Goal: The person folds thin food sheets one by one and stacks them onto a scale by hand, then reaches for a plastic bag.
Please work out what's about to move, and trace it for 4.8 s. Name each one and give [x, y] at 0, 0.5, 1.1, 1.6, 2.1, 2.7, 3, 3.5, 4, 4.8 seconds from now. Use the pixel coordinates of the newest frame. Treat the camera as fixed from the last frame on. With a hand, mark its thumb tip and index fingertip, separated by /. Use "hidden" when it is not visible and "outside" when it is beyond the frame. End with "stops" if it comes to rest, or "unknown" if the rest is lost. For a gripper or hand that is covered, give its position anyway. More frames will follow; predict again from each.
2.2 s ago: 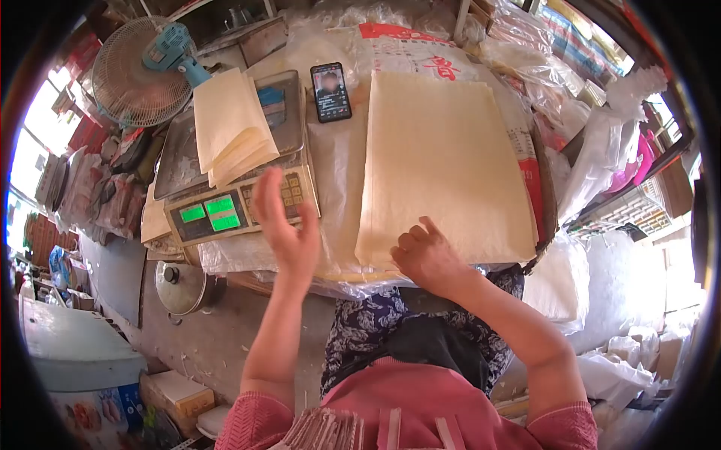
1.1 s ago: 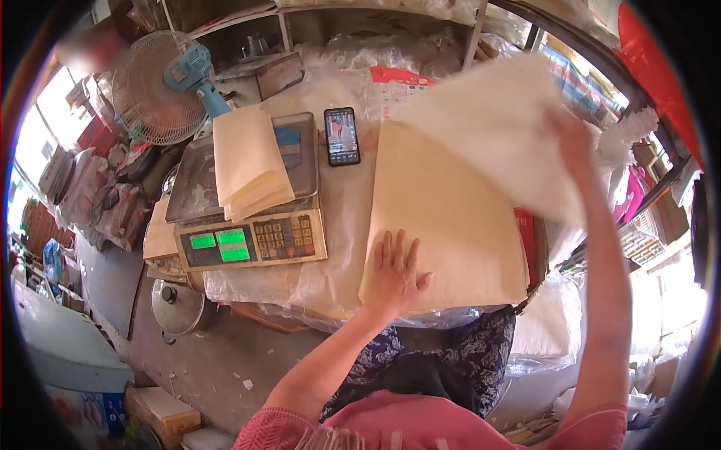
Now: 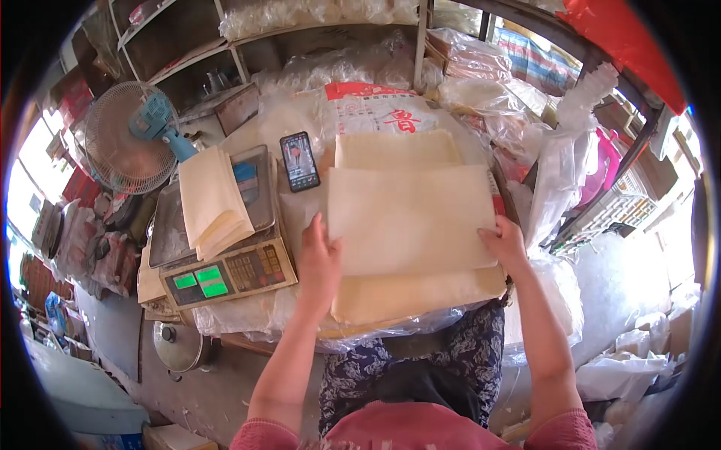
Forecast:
thin pale yellow food sheet: [412, 220] [406, 225] [387, 241] [409, 238] [417, 248] [402, 232] [339, 216] [211, 194] stops
thin pale yellow food sheet: [406, 295] [406, 295] [406, 295] [406, 295] [406, 295] [406, 295] [406, 295] [406, 295] [400, 227] [427, 117]
left hand: [347, 244]/[333, 227] [376, 271]/[370, 247] [342, 264]/[305, 233] [386, 281]/[376, 245] [366, 254]/[355, 241] [372, 244]/[343, 221] [330, 262]/[295, 223] [191, 214]/[178, 200] [246, 233]/[219, 210] [387, 281]/[370, 251]
right hand: [479, 235]/[482, 223] [451, 249]/[451, 225] [440, 287]/[427, 272] [452, 260]/[464, 237] [471, 261]/[472, 249] [440, 254]/[442, 231] [409, 297]/[409, 270] [414, 295]/[412, 271] [378, 309]/[379, 307] [483, 108]/[483, 105]

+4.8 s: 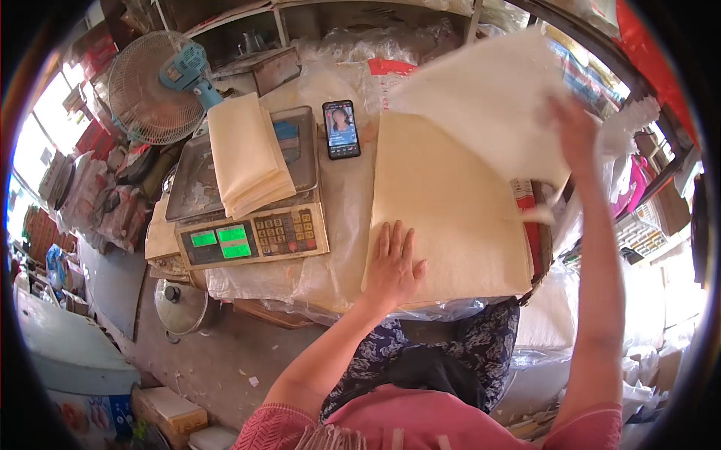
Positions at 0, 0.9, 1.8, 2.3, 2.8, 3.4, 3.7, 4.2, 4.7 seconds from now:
thin pale yellow food sheet: [490, 107] [462, 238] [466, 249] [451, 223] [451, 227] [445, 234] [446, 239] [443, 234] [451, 225]
left hand: [422, 263]/[409, 230] [378, 297]/[386, 290] [384, 311]/[387, 303] [395, 212]/[384, 199] [429, 278]/[424, 244] [379, 242]/[353, 212] [384, 283]/[388, 261] [400, 268]/[404, 237] [417, 222]/[405, 192]
right hand: [545, 110]/[542, 108] [538, 306]/[539, 300] [516, 293]/[504, 284] [508, 226]/[511, 212] [493, 243]/[500, 216] [468, 273]/[453, 250] [483, 283]/[481, 273] [469, 275]/[475, 232] [491, 229]/[502, 233]

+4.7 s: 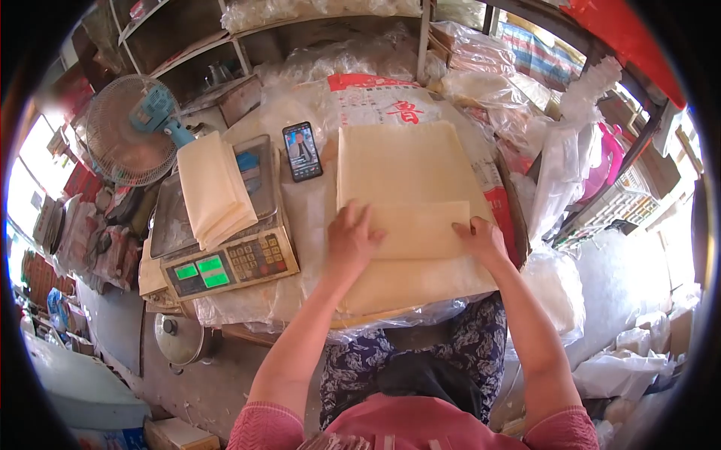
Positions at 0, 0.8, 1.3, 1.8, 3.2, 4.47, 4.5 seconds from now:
thin pale yellow food sheet: [415, 229] [389, 227] [209, 182] stops
thin pale yellow food sheet: [408, 171] [408, 171] [408, 171] [379, 238] [413, 213] [408, 205] [408, 206]
left hand: [379, 232]/[364, 205] [379, 270]/[364, 241] [190, 202]/[181, 181] [196, 208]/[166, 187] [372, 283]/[381, 264] [362, 275]/[355, 250] [359, 267]/[347, 240]
right hand: [458, 227]/[471, 229] [406, 242]/[411, 215] [414, 274]/[412, 252] [379, 308]/[376, 302] [455, 289]/[441, 277] [399, 270]/[390, 235] [401, 266]/[392, 233]

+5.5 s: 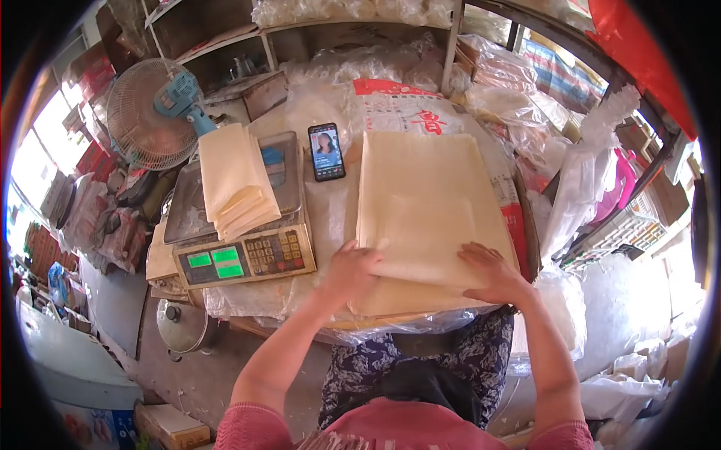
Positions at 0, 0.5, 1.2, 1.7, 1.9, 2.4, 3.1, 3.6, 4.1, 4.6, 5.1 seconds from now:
thin pale yellow food sheet: [422, 240] [434, 240] [384, 272] [223, 153] [232, 166] stops
thin pale yellow food sheet: [422, 163] [422, 163] [422, 163] [422, 163] [422, 163] [423, 233] [422, 209] [439, 188] [441, 221] [446, 227] [439, 232]
left hand: [381, 277]/[377, 252] [410, 241]/[394, 214] [405, 311]/[377, 272] [213, 174]/[200, 151] [213, 182]/[203, 163] [223, 184]/[186, 166] [409, 278]/[393, 247] [410, 277]/[390, 242] [379, 298]/[388, 287] [391, 248]/[379, 220] [389, 278]/[390, 260]
right hand: [466, 292]/[463, 253] [466, 239]/[475, 213] [424, 305]/[429, 285] [451, 301]/[450, 284] [452, 301]/[449, 284] [396, 307]/[389, 301] [452, 240]/[442, 228] [491, 247]/[473, 226] [521, 306]/[507, 293] [502, 244]/[504, 237] [475, 270]/[478, 245]

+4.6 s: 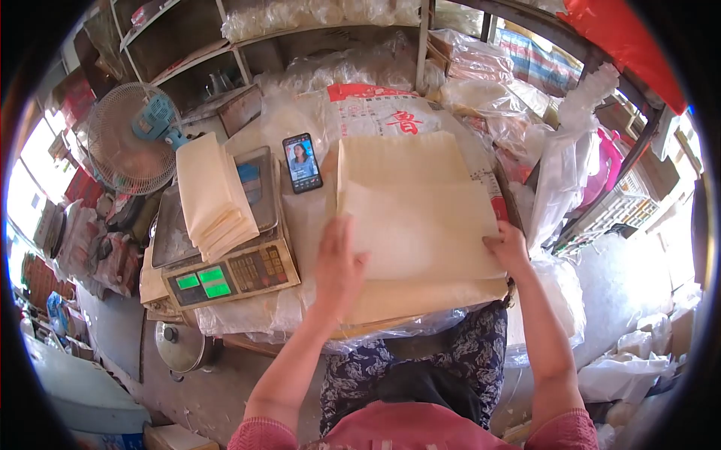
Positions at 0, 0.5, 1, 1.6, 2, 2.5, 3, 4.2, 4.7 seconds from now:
thin pale yellow food sheet: [421, 231] [415, 236] [389, 247] [406, 244] [412, 244] [411, 247] [334, 210] [209, 187] [209, 187]
thin pale yellow food sheet: [403, 157] [403, 157] [403, 157] [403, 157] [403, 157] [403, 157] [403, 157] [397, 228] [455, 141]
left hand: [369, 255]/[355, 229] [371, 285]/[371, 267] [346, 268]/[302, 237] [385, 290]/[377, 258] [363, 259]/[348, 243] [388, 250]/[376, 225] [327, 265]/[290, 223] [330, 297]/[336, 276] [394, 287]/[383, 256]
right hand: [485, 240]/[487, 233] [460, 269]/[461, 243] [446, 286]/[428, 272] [448, 266]/[463, 230] [464, 262]/[470, 255] [446, 246]/[454, 216] [385, 258]/[385, 223] [395, 274]/[396, 268] [498, 123]/[496, 119]

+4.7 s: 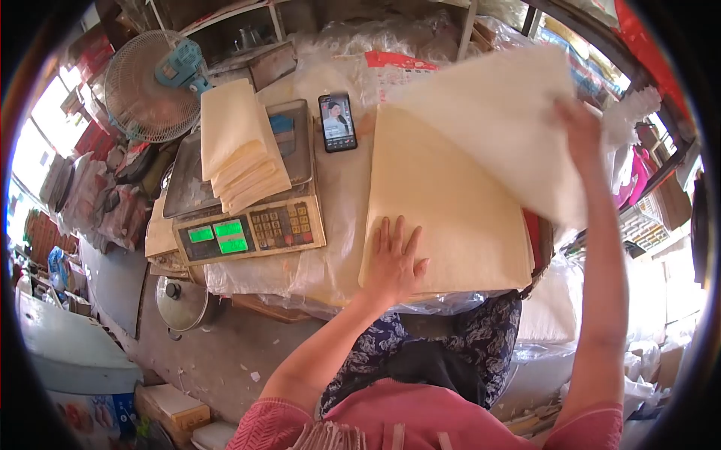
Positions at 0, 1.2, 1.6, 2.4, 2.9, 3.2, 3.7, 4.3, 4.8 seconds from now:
thin pale yellow food sheet: [501, 124] [454, 214] [463, 228] [441, 203] [426, 221] [442, 225] [439, 225] [440, 218] [287, 99]
left hand: [424, 261]/[417, 227] [402, 269]/[413, 253] [377, 237]/[374, 229] [396, 244]/[398, 224] [381, 233]/[351, 196] [398, 253]/[385, 232] [396, 251]/[389, 227] [422, 213]/[404, 182] [287, 160]/[252, 114]
right hand: [549, 115]/[546, 111] [495, 292]/[482, 278] [547, 257]/[549, 239] [479, 241]/[481, 219] [487, 270]/[479, 251] [488, 257]/[492, 248] [482, 277]/[483, 236] [475, 225]/[479, 202] [445, 267]/[449, 242]

